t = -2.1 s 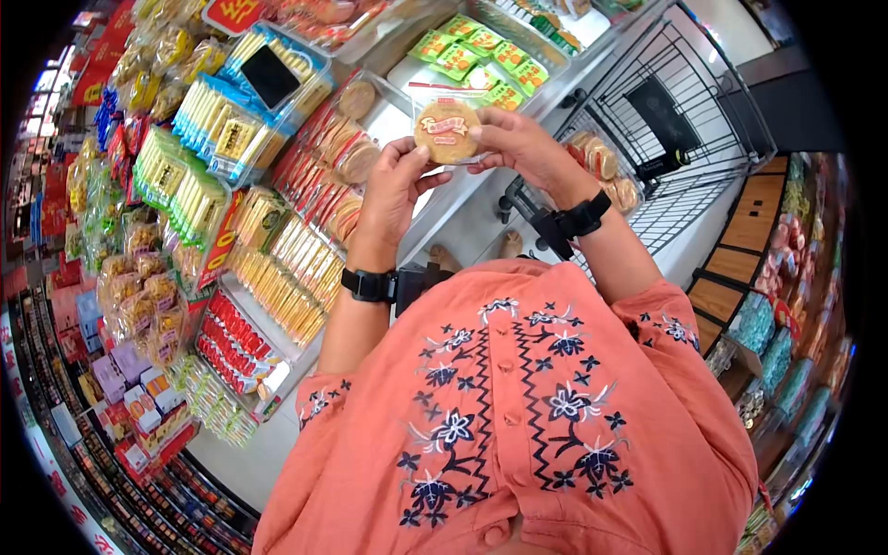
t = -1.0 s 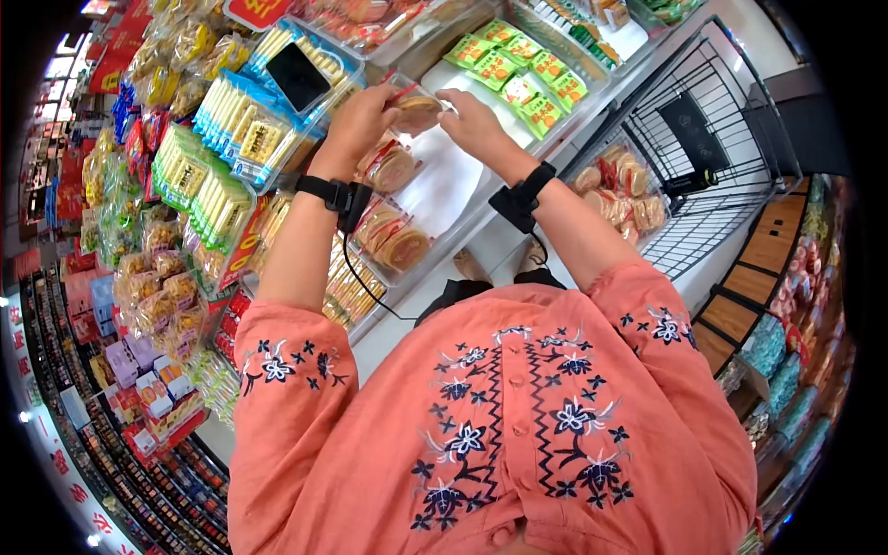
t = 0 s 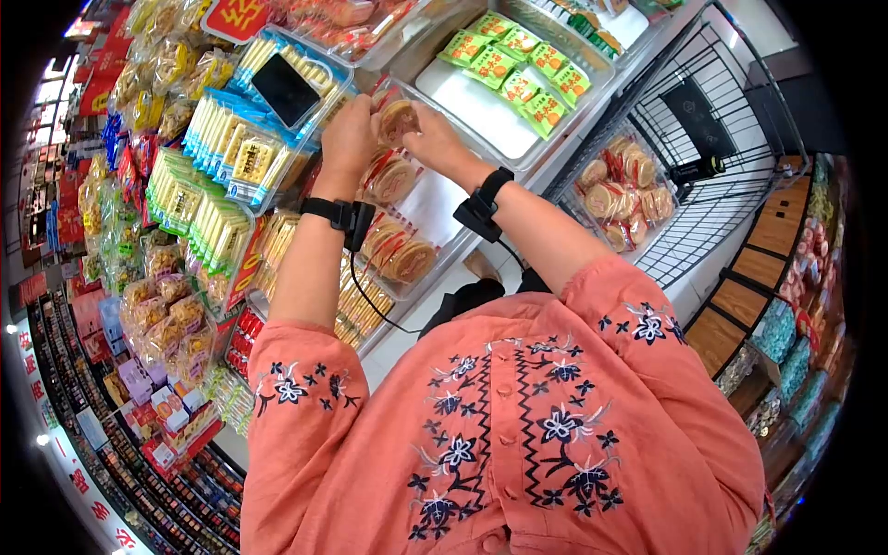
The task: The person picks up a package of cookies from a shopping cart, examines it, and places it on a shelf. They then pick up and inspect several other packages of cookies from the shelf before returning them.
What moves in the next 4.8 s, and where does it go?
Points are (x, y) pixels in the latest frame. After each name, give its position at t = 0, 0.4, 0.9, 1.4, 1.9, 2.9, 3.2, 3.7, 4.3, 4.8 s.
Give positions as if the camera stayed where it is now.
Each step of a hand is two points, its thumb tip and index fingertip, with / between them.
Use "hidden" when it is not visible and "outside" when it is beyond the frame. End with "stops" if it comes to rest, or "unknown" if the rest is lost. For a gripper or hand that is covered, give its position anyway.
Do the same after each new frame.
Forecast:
left hand: (379, 114)/(371, 108) (380, 110)/(372, 104) (383, 112)/(379, 101) (380, 107)/(378, 98) (373, 106)/(374, 98) (365, 129)/(367, 122) (360, 131)/(364, 118) (366, 118)/(360, 111) (366, 119)/(359, 113) (474, 181)/(471, 172)
right hand: (405, 132)/(407, 105) (401, 140)/(399, 117) (393, 133)/(397, 119) (397, 134)/(392, 129) (397, 143)/(386, 133) (388, 140)/(379, 144) (389, 138)/(380, 142) (390, 140)/(380, 138) (394, 143)/(388, 138) (598, 142)/(583, 146)

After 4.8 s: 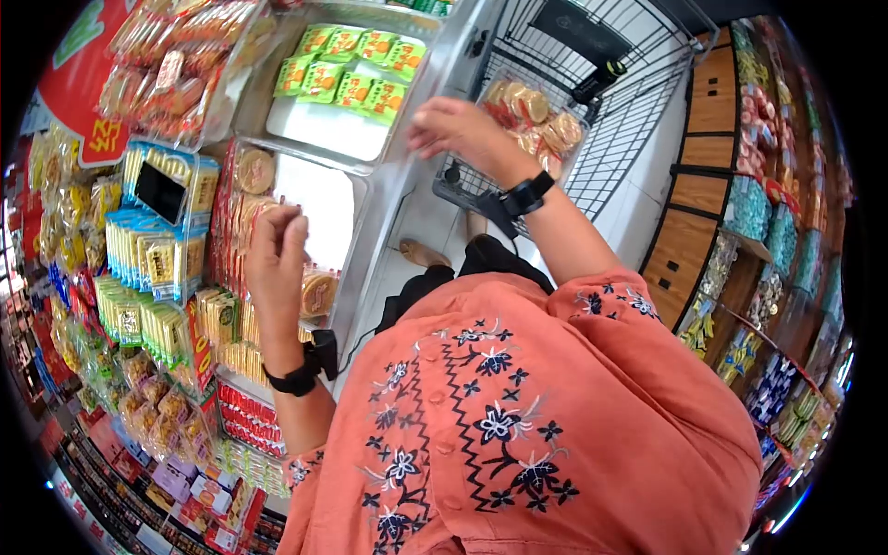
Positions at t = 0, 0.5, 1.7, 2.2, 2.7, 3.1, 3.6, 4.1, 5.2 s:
round cookie in clear red-edged wrapper: hidden (502, 153) (502, 151) (525, 125) (455, 152) (351, 193) (272, 240) (282, 252) (278, 258)
left hand: (299, 220)/(298, 211) (396, 201)/(389, 200) (423, 212)/(418, 213) (438, 172)/(433, 171) (420, 160)/(420, 139) (335, 234)/(312, 207) (286, 280)/(255, 273) (260, 265)/(264, 252) (246, 269)/(258, 260)
right hand: (421, 113)/(414, 123) (518, 148)/(512, 146) (504, 149)/(516, 137) (552, 121)/(553, 112) (491, 137)/(491, 117) (382, 183)/(356, 167) (308, 223)/(276, 215) (282, 237)/(290, 223) (273, 241)/(282, 236)

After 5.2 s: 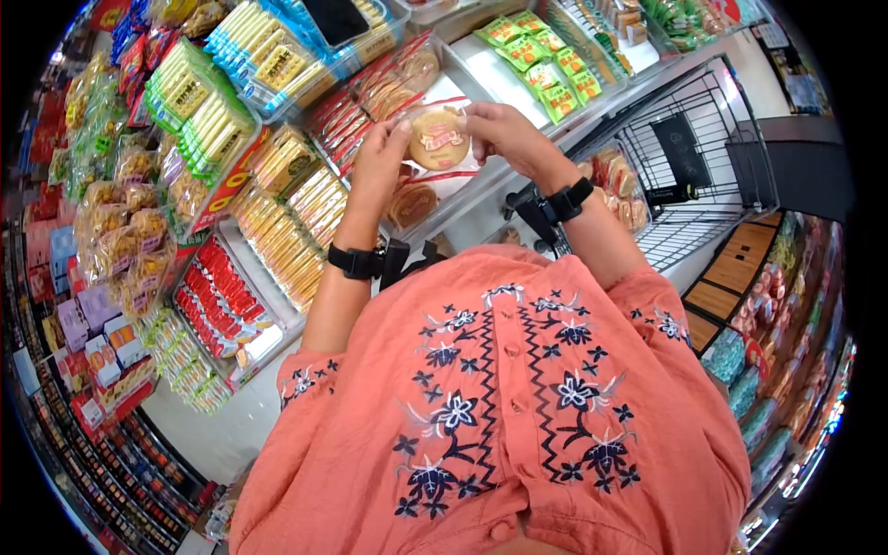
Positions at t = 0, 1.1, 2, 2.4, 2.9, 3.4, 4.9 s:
round cookie in clear red-edged wrapper: (440, 139) (423, 123) (417, 121) (418, 132) stops
left hand: (406, 124)/(411, 129) (397, 112)/(403, 110) (414, 114)/(408, 92) (410, 123)/(407, 103) (400, 133)/(398, 107) (367, 119)/(352, 103) (500, 151)/(496, 136)
right hand: (459, 120)/(457, 125) (457, 133)/(447, 134) (448, 133)/(446, 128) (434, 136)/(437, 126) (428, 134)/(424, 122) (438, 99)/(438, 90) (618, 104)/(602, 101)

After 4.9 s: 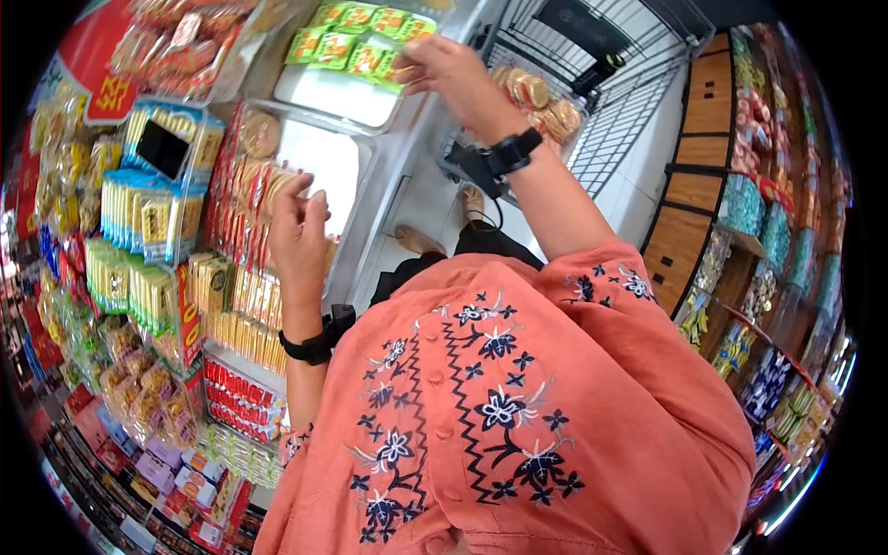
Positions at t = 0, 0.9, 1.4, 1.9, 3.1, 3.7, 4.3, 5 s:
round cookie in clear red-edged wrapper: hidden (505, 134) (508, 130) (521, 116) (331, 165) (271, 181) (278, 194) (281, 183)
left hand: (319, 195)/(312, 179) (443, 158)/(432, 148) (442, 167)/(433, 161) (445, 153)/(438, 149) (301, 191)/(309, 171) (253, 219)/(257, 200) (241, 208)/(250, 196) (261, 193)/(251, 184)
right hand: (414, 47)/(402, 55) (514, 134)/(513, 132) (508, 130)/(505, 133) (543, 102)/(531, 102) (346, 109)/(335, 120) (288, 157)/(287, 149) (284, 184)/(289, 176) (295, 168)/(295, 162)

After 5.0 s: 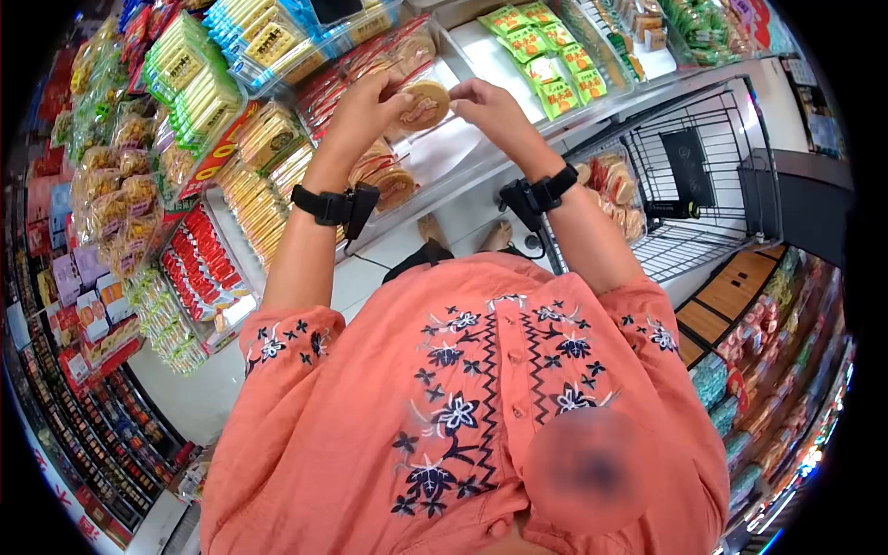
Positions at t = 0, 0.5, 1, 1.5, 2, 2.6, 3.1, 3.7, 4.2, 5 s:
round cookie in clear red-edged wrapper: (422, 105) (408, 119) (408, 118) (409, 121) (409, 121) (409, 121) (409, 121) (409, 121) hidden hidden
round cookie in clear red-edged wrapper: hidden hidden (589, 204) (589, 204) (589, 204) (587, 202) (631, 190) (628, 159) (538, 119) (416, 121)
left hand: (411, 100)/(403, 84) (400, 120)/(393, 105) (398, 124)/(397, 103) (550, 153)/(546, 140) (600, 201)/(591, 193) (585, 207)/(578, 201) (612, 195)/(601, 187) (615, 156)/(610, 158) (516, 100)/(514, 101) (405, 110)/(402, 103)
right hand: (452, 105)/(450, 100) (422, 132)/(415, 131) (423, 140)/(417, 139) (610, 158)/(602, 158) (609, 210)/(605, 208) (588, 204)/(593, 206) (637, 209)/(632, 211) (637, 189)/(623, 181) (574, 139)/(557, 134) (442, 131)/(436, 128)

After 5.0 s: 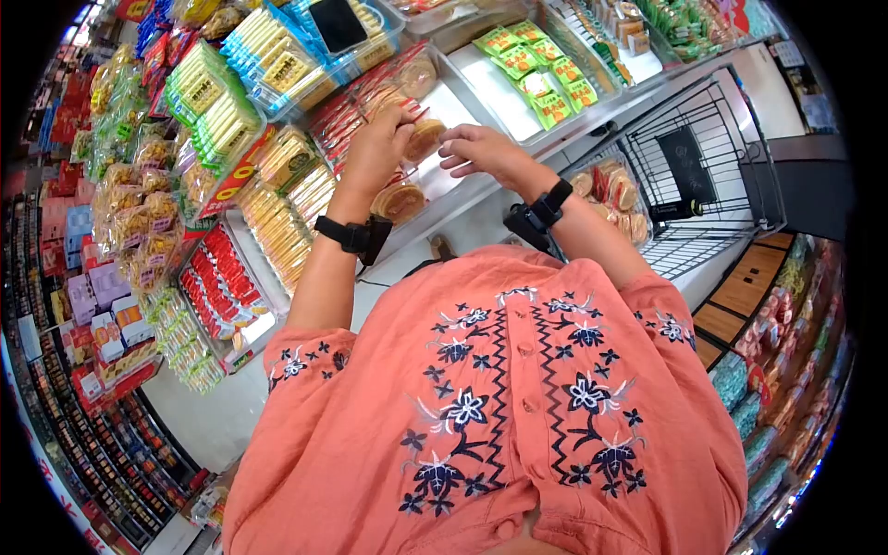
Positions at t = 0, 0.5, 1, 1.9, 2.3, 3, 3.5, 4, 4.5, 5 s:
round cookie in clear red-edged wrapper: hidden hidden hidden (598, 216) (598, 216) (598, 216) (598, 216) (598, 216) (608, 209) (658, 182)
left hand: (411, 126)/(408, 120) (408, 139)/(402, 128) (402, 147)/(397, 130) (401, 156)/(392, 127) (403, 140)/(388, 113) (562, 227)/(555, 214) (573, 220)/(565, 210) (588, 217)/(580, 208) (590, 215)/(581, 207) (644, 181)/(633, 178)
right hand: (446, 144)/(440, 143) (426, 154)/(423, 158) (422, 153)/(421, 157) (422, 146)/(430, 140) (439, 145)/(438, 138) (627, 211)/(619, 212) (615, 229)/(612, 227) (607, 219)/(606, 222) (613, 214)/(610, 222) (658, 201)/(649, 193)

